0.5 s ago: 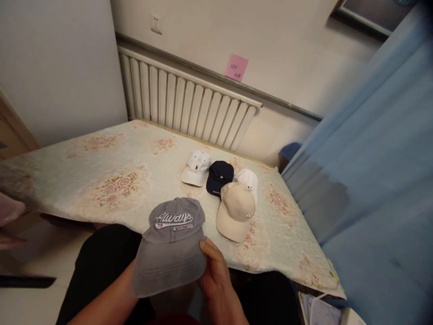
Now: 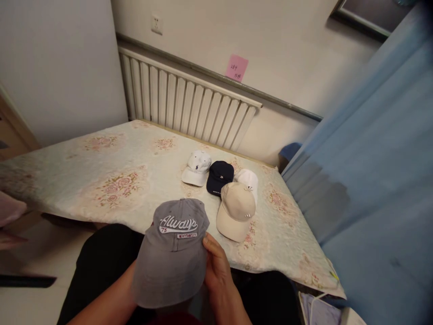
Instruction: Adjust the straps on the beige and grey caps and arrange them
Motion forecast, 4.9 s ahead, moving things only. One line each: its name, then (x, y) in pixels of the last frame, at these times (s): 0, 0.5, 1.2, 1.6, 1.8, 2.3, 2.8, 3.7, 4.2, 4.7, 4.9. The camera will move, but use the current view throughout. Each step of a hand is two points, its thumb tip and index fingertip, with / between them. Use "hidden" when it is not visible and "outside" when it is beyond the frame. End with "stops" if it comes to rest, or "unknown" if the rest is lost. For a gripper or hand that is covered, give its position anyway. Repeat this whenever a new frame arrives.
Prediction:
grey baseball cap with white lettering: (175, 249) (185, 247) (186, 240) (199, 192) (198, 190) (197, 195) (199, 198) stops
right hand: (203, 241)/(196, 229) (210, 240)/(210, 223) (208, 236)/(209, 220) (216, 196)/(221, 185) (211, 196)/(214, 191) (210, 203)/(212, 198) (212, 209)/(215, 204) (219, 212)/(217, 208) (206, 177)/(208, 176) unknown

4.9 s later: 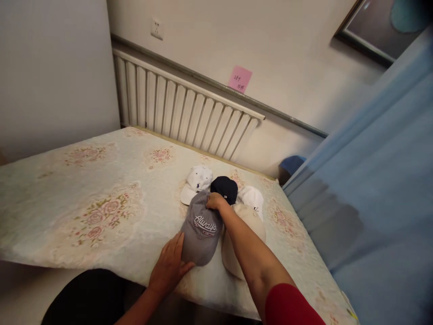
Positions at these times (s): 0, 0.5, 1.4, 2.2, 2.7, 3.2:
grey baseball cap with white lettering: (202, 228) (203, 226) (207, 226) (211, 225) stops
left hand: (190, 260)/(186, 235) (193, 259)/(187, 235) (196, 258)/(189, 235) (224, 246)/(218, 215) (215, 246)/(213, 213) (213, 247)/(213, 214)
right hand: (204, 199)/(206, 196) (214, 200)/(213, 198) (218, 201)/(215, 197) (262, 257)/(275, 231) (251, 257)/(257, 227) (251, 258)/(256, 228)

